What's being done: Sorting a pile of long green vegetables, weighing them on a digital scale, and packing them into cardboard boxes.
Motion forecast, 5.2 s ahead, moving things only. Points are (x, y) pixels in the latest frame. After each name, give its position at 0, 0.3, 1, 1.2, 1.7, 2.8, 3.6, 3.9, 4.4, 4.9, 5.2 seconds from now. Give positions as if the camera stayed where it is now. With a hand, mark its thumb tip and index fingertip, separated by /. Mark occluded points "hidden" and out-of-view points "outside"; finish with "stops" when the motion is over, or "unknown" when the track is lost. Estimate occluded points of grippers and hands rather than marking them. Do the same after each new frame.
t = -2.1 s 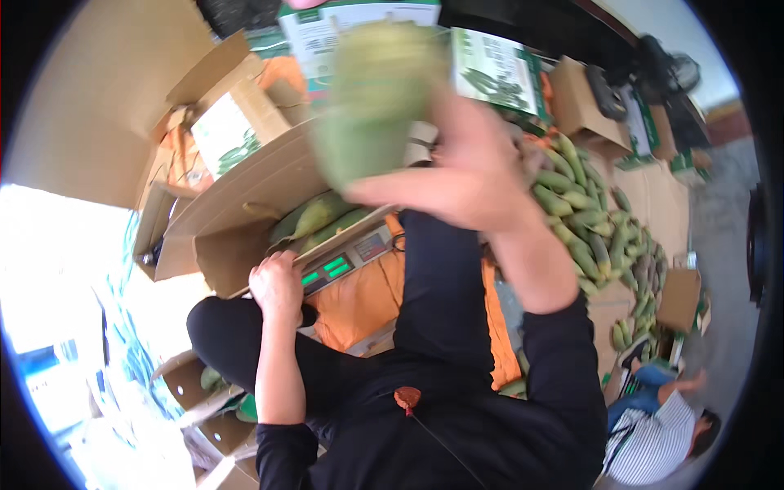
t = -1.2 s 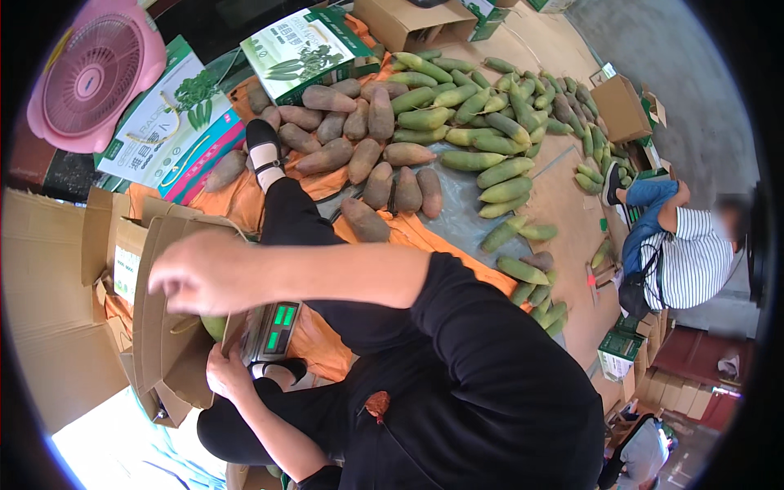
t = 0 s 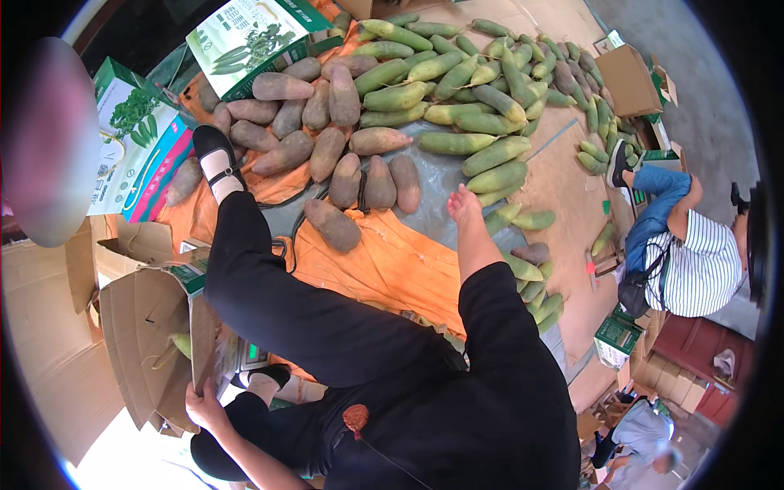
green radish: (497, 178) (497, 178) (444, 210) (399, 245) (388, 247) (295, 178) hidden hidden hidden hidden hidden
right hand: (459, 182)/(458, 187) (462, 183)/(461, 187) (424, 234)/(426, 237) (386, 272)/(388, 276) (403, 260)/(385, 249) (325, 196)/(316, 152) (173, 354)/(154, 347) (178, 308)/(169, 294) (431, 265)/(432, 262) (468, 237)/(472, 241) (474, 227)/(479, 233)

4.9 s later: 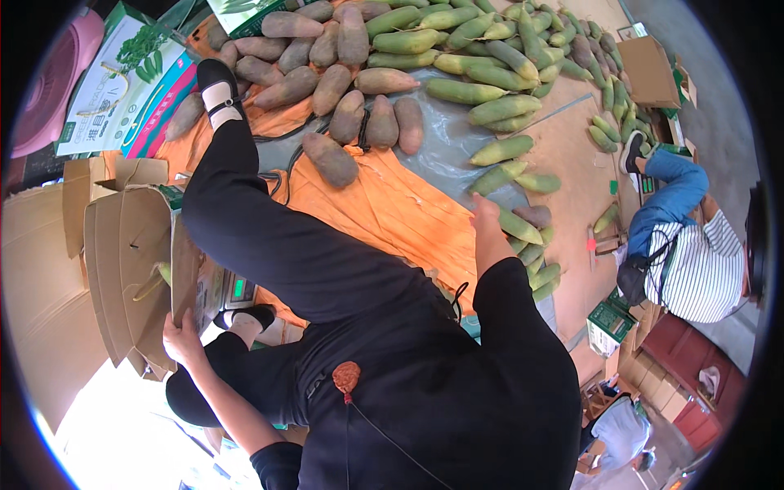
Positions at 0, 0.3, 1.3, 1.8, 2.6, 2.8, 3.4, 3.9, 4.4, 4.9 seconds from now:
green radish: (496, 179) (496, 179) (444, 211) (416, 173) (115, 253) (144, 270) (168, 251) stops
cardboard produce box: (142, 272) (144, 273) (151, 266) (155, 268) (153, 276) (154, 273) (158, 268) (150, 261) (143, 269) (139, 278)
left hand: (186, 310)/(178, 311) (186, 311)/(179, 312) (190, 313)/(183, 313) (195, 307)/(189, 306) (200, 304)/(194, 301) (199, 304)/(192, 302) (194, 305)/(186, 304) (192, 304)/(181, 303) (187, 306)/(178, 305) (185, 306)/(173, 305)
right hand: (472, 191)/(476, 197) (478, 183)/(483, 190) (441, 198)/(453, 198) (414, 177)/(421, 160) (134, 278)/(102, 252) (156, 270)/(119, 266) (353, 165)/(352, 159) (429, 245)/(426, 235) (498, 229)/(500, 225) (524, 240)/(541, 226)

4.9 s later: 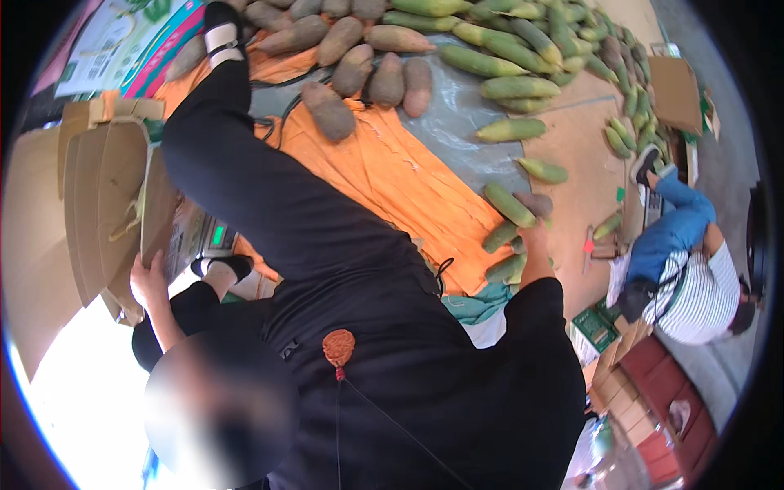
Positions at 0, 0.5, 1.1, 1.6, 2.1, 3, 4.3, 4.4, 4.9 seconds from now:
green radish: (508, 205) (498, 209) (483, 199) (323, 22) (121, 205) (171, 225) stops
cardboard produce box: (119, 214) (133, 205) (140, 203) (136, 203) (133, 218) (143, 209) stops
left hand: (161, 246)/(150, 244) (165, 248)/(156, 244) (158, 273)/(139, 265) (157, 279)/(148, 274) (149, 280)/(147, 278) (149, 276)/(146, 272) (145, 273)/(143, 271) (148, 265)/(146, 261) (144, 273)/(144, 270)
right hand: (522, 228)/(542, 217) (501, 239)/(515, 226) (479, 211)/(486, 209) (361, 74)/(365, 41) (139, 191)/(117, 171) (336, 47)/(338, 38) (408, 175)/(406, 176) (419, 172)/(417, 173) (402, 175)/(406, 172)

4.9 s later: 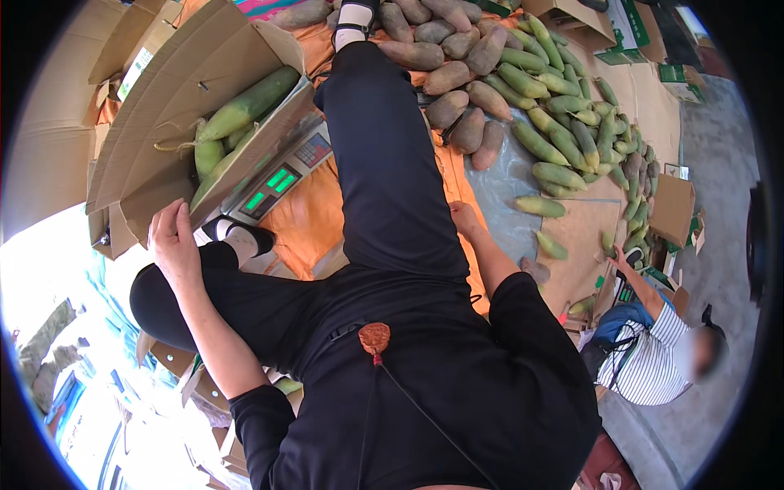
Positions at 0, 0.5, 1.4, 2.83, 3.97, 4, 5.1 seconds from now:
cardboard produce box: (202, 129) (202, 129) (202, 129) (219, 124) (230, 113) (232, 114) (144, 203)
left hand: (183, 206)/(181, 202) (184, 203)/(182, 202) (192, 197)/(191, 193) (166, 211)/(162, 225) (177, 204)/(178, 218) (176, 204)/(177, 218) (129, 286)/(133, 278)
right hand: (443, 212)/(445, 210) (463, 201)/(462, 199) (473, 170)/(472, 166) (307, 45)/(328, 49) (319, 38)/(337, 35) (320, 36)/(337, 34) (161, 138)/(177, 133)

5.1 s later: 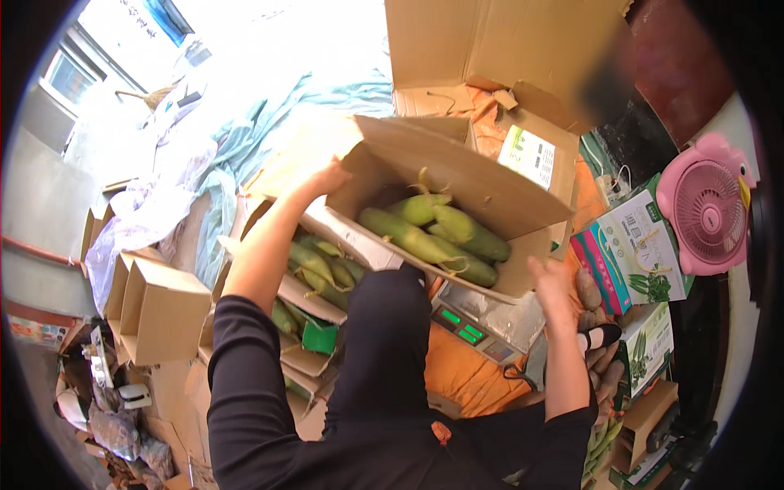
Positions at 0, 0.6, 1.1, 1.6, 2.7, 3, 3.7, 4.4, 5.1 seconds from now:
cardboard produce box: (443, 211) (330, 214) (326, 197) (360, 207) stops
digital scale: (488, 318) (488, 318) (488, 318) (488, 318) (498, 299) (498, 294) (475, 306) stops
cardboard produce box: (537, 157) (537, 157) (537, 157) (537, 157) (537, 157) (537, 157) (534, 186) (553, 200) (538, 280)
left hand: (342, 181)/(347, 181) (260, 187)/(259, 187) (302, 191)/(298, 185) (482, 240)/(483, 229) (486, 307)/(490, 295) (486, 315)/(492, 302) (489, 317)/(498, 300) (504, 297)/(514, 284) (512, 285)/(516, 272)
right hand: (530, 259)/(528, 267) (405, 264)/(408, 270) (515, 303)/(513, 306) (558, 334)/(555, 334) (551, 344)/(551, 340) (556, 320)/(555, 316) (538, 233)/(551, 234) (568, 218)/(564, 213) (542, 343)/(540, 340)

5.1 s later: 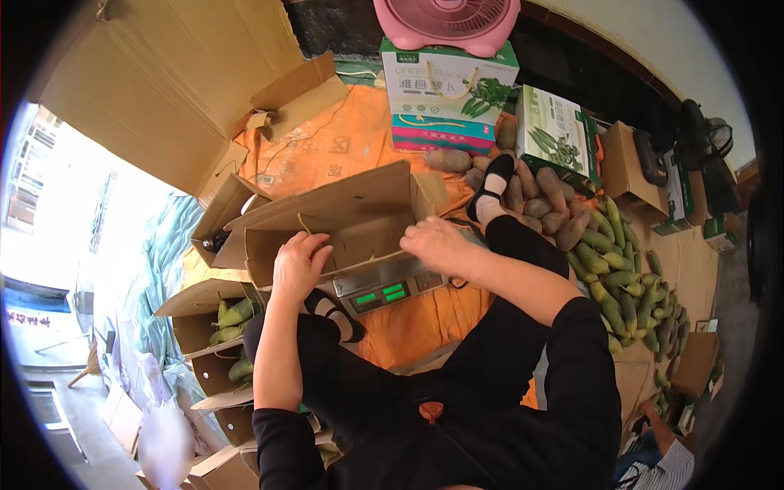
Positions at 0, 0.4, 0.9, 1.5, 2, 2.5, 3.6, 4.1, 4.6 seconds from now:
green radish: hidden (602, 339) (602, 339) (602, 339) (602, 339) (603, 341) (582, 343) (592, 239) (390, 229)
cardboard produce box: (333, 229) (347, 222) (345, 217) (340, 216) (329, 218) (336, 221) (363, 224) (363, 221) (349, 225)
left hand: (328, 251)/(324, 239) (339, 285)/(339, 262) (341, 277)/(346, 258) (340, 269)/(340, 259) (336, 268)/(334, 259) (339, 270)/(336, 261) (366, 274)/(365, 265) (373, 272)/(369, 262) (370, 270)/(367, 258)
right hand: (418, 251)/(414, 251) (436, 236)/(436, 229) (516, 321)/(515, 322) (505, 348)/(503, 350) (561, 338)/(562, 338) (589, 332)/(581, 340) (572, 343)/(566, 345) (574, 289)/(582, 265) (426, 215)/(416, 204)

